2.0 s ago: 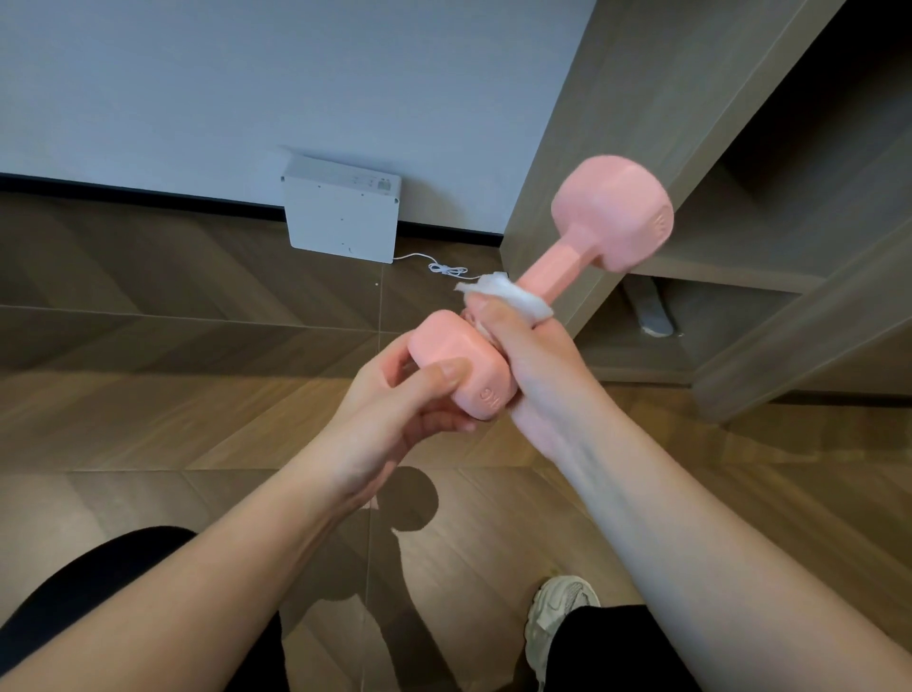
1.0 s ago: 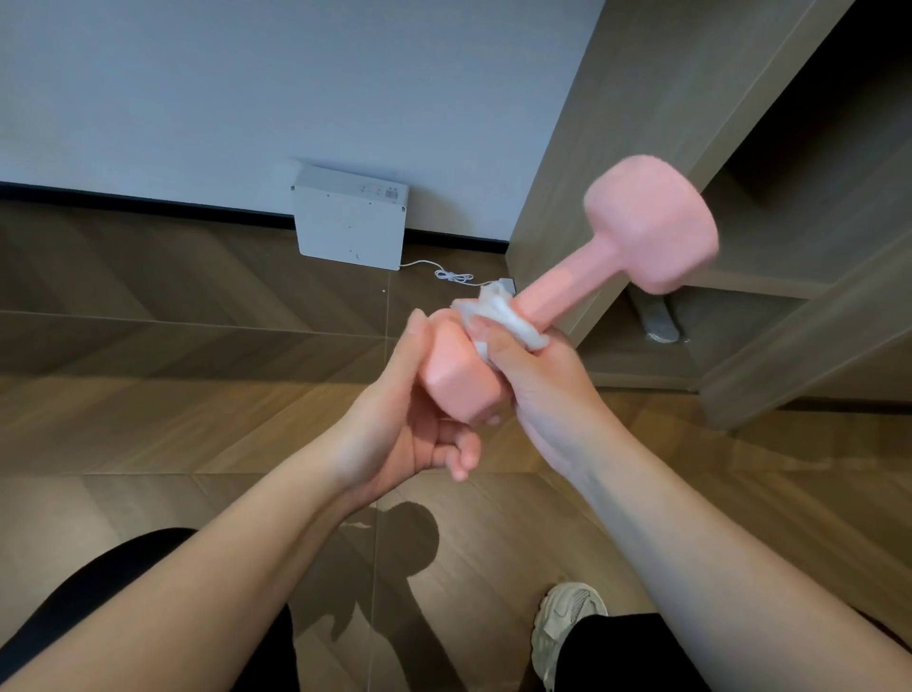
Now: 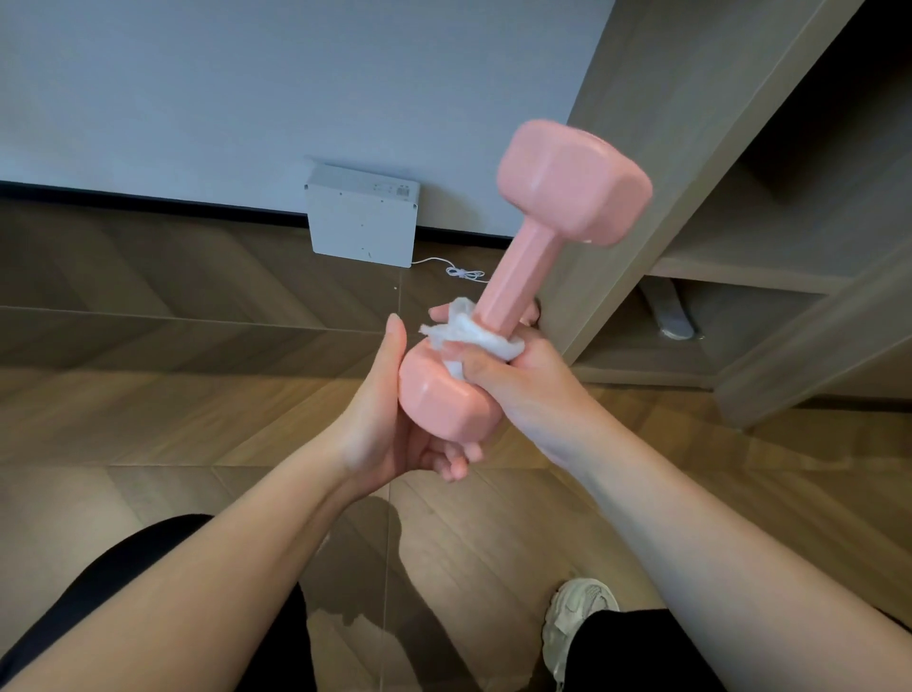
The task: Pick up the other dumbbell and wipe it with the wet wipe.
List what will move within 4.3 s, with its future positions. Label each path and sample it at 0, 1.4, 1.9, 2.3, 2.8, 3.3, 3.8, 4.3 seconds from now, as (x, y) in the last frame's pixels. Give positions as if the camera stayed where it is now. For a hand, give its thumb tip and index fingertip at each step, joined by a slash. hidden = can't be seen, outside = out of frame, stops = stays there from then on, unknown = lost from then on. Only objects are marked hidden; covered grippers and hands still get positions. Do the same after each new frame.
pink dumbbell: (513, 285) (531, 305) (517, 310) (492, 304) (531, 319) (521, 323) (503, 326) (433, 321)
white wet wipe: (470, 337) (492, 302) (531, 288) (457, 306) (507, 318) (516, 309) (480, 342) (570, 306)
left hand: (401, 314)/(507, 376) (433, 303)/(459, 334) (416, 292)/(457, 342) (391, 307)/(456, 358) (440, 309)/(493, 361) (454, 332)/(462, 363) (441, 341)/(439, 345) (376, 331)/(374, 328)
right hand: (438, 343)/(431, 322) (477, 271)/(493, 288) (532, 235)/(532, 246) (422, 288)/(429, 289) (493, 282)/(492, 287) (487, 277)/(496, 276) (439, 324)/(428, 332) (549, 311)/(555, 302)

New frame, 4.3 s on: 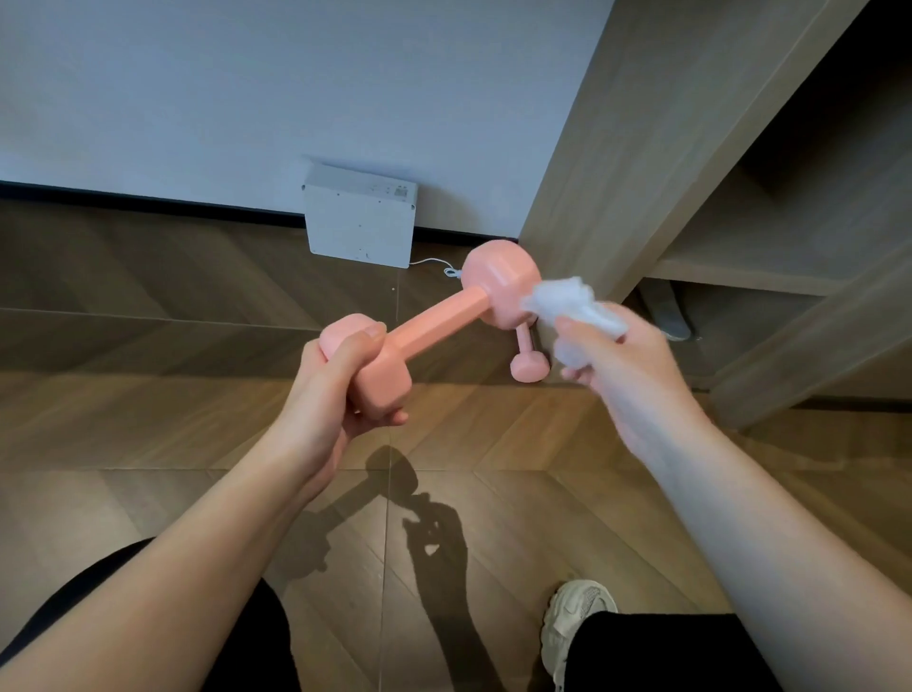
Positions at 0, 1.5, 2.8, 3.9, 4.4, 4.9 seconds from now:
pink dumbbell: (435, 325) (417, 425) (416, 446) (452, 488) (465, 503) (445, 503)
white wet wipe: (573, 311) (506, 399) (505, 396) (488, 398) (492, 391) (477, 405)
left hand: (378, 336)/(376, 333) (445, 424)/(436, 424) (442, 443)/(428, 448) (468, 507)/(472, 497) (478, 524)/(485, 505) (457, 499)/(452, 485)
right hand: (552, 316)/(558, 306) (457, 405)/(474, 378) (491, 363)/(483, 420) (474, 403)/(448, 365) (506, 363)/(481, 373) (476, 367)/(477, 414)

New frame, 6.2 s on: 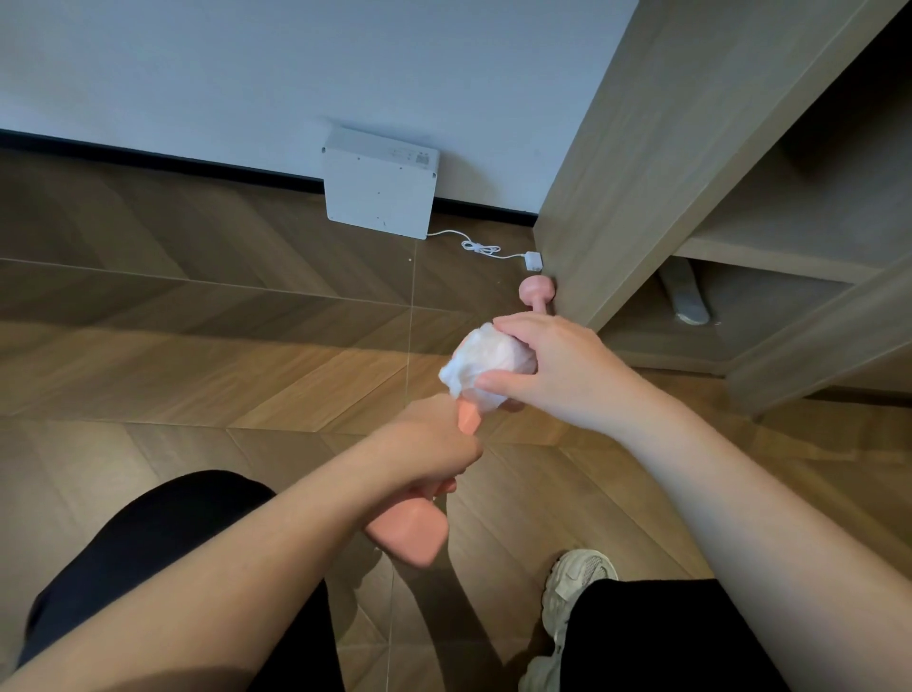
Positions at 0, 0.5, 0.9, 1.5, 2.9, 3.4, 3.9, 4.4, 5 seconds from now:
pink dumbbell: (449, 447) (444, 438) (457, 421) (469, 414) (457, 415) (441, 423) (450, 420) (432, 400) (450, 388)
white wet wipe: (484, 361) (474, 353) (506, 336) (530, 330) (519, 302) (486, 320) (517, 315) (522, 332) (518, 307)
left hand: (464, 441)/(462, 439) (452, 428)/(448, 421) (485, 436)/(482, 421) (507, 418)/(506, 408) (506, 396)/(481, 402) (483, 395)/(471, 409) (489, 414)/(485, 410) (476, 366)/(464, 363) (448, 338)/(474, 363)
right hand: (473, 373)/(485, 340) (460, 363)/(501, 354) (485, 350)/(509, 336) (497, 337)/(509, 309) (526, 314)/(490, 308) (533, 332)/(476, 300) (540, 327)/(493, 309) (546, 336)/(500, 310) (523, 299)/(505, 289)

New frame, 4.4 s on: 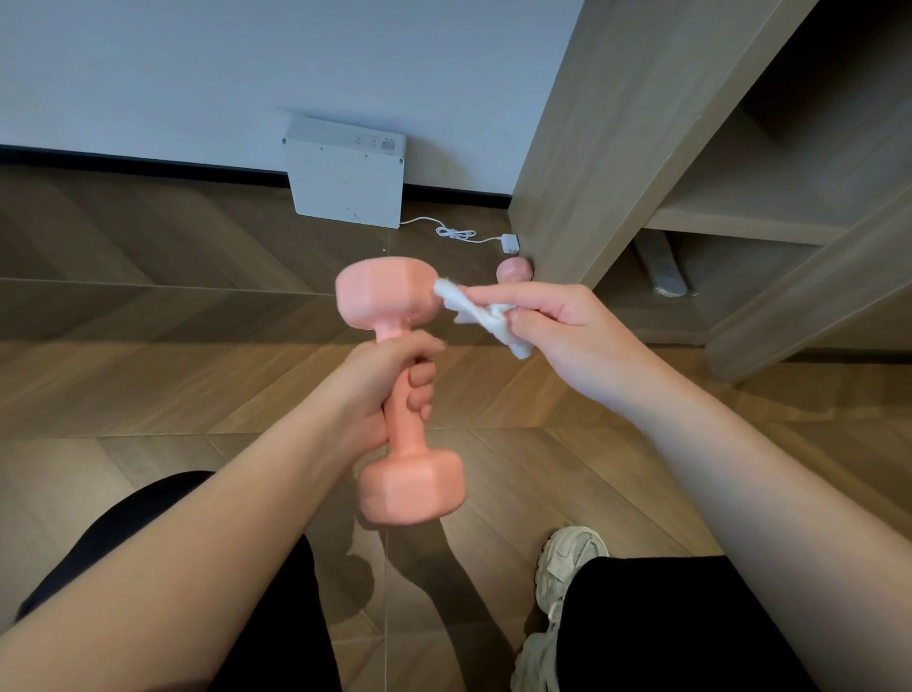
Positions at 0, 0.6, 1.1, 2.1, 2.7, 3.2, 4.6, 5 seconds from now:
pink dumbbell: (400, 391) (419, 377) (410, 385) (377, 366) (363, 349) (346, 339) (382, 329) (384, 342)
white wet wipe: (484, 315) (480, 290) (487, 344) (420, 412) (450, 379) (472, 388) (447, 333) (440, 367)
left hand: (444, 354)/(430, 352) (413, 327)/(442, 351) (419, 323)/(436, 342) (404, 300)/(383, 325) (364, 277)/(352, 316) (333, 271)/(325, 307) (380, 303)/(380, 305) (388, 302)/(393, 325)
right hand: (510, 318)/(459, 294) (485, 281)/(465, 273) (477, 329)/(488, 333) (419, 401)/(447, 445) (436, 365)/(412, 384) (442, 368)/(435, 387) (445, 334)/(426, 311) (423, 423)/(416, 323)

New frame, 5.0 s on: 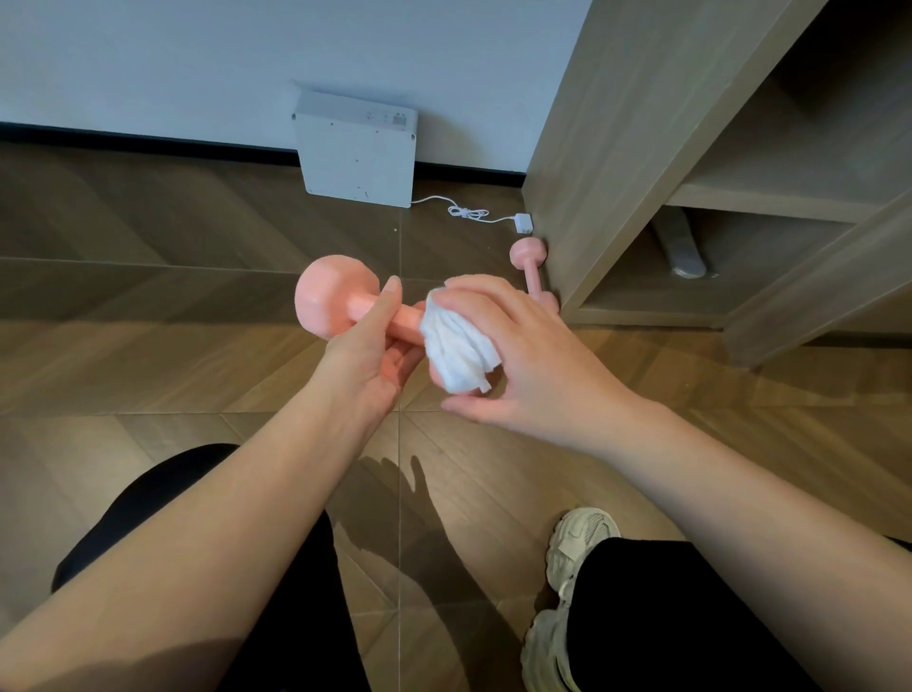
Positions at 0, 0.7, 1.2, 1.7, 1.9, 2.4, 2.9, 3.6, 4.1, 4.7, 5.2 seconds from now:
pink dumbbell: (399, 321) (402, 286) (393, 294) (407, 312) (398, 321) (408, 324) (443, 320) (500, 235) (489, 234) (482, 212) (521, 238)
white wet wipe: (457, 345) (509, 251) (502, 272) (478, 331) (456, 360) (448, 337) (472, 325) (471, 229) (482, 219) (506, 177) (535, 192)
left hand: (403, 280)/(408, 304) (420, 267)/(430, 271) (419, 275)/(422, 282) (420, 285)/(421, 292) (405, 275)/(412, 292) (406, 268)/(426, 282) (422, 281)/(454, 315) (450, 262)/(455, 277) (430, 250)/(466, 288) (424, 234)/(459, 265) (474, 260)/(453, 262)
right hand: (440, 402)/(433, 300) (456, 335)/(472, 258) (457, 341)/(470, 273) (456, 425)/(460, 349) (441, 441)/(445, 365) (418, 371)/(443, 395) (415, 361)/(418, 358) (485, 241)/(489, 230) (520, 208)/(510, 197) (548, 197)/(515, 193) (549, 182)/(524, 191)

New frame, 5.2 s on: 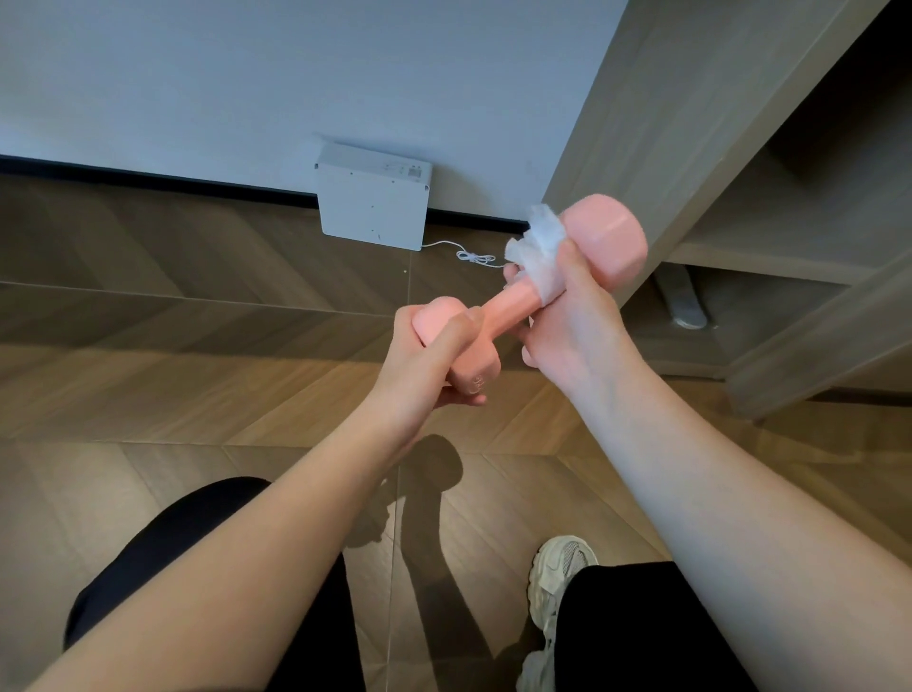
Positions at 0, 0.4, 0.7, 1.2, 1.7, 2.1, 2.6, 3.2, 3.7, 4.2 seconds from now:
pink dumbbell: (524, 295) (542, 299) (542, 303) (524, 258) (506, 258) (492, 242) (495, 275) (523, 250) (494, 255) (495, 256)
white wet wipe: (539, 253) (562, 266) (559, 265) (477, 292) (481, 321) (478, 313) (459, 329) (466, 269) (465, 314) (495, 323)
left hand: (480, 316)/(459, 314) (508, 376)/(456, 258) (459, 316)/(481, 343) (425, 283)/(494, 315) (403, 286)/(489, 329) (385, 278)/(473, 315) (416, 313)/(485, 369) (420, 292)/(471, 291) (389, 285)/(476, 331) (399, 290)/(473, 333)
right hand: (552, 244)/(529, 251) (552, 240)/(540, 251) (558, 244)/(543, 255) (453, 290)/(443, 291) (458, 332)/(450, 296) (453, 316)/(456, 305) (440, 347)/(426, 312) (434, 275)/(440, 270) (437, 330)/(434, 294) (457, 329)/(465, 327)

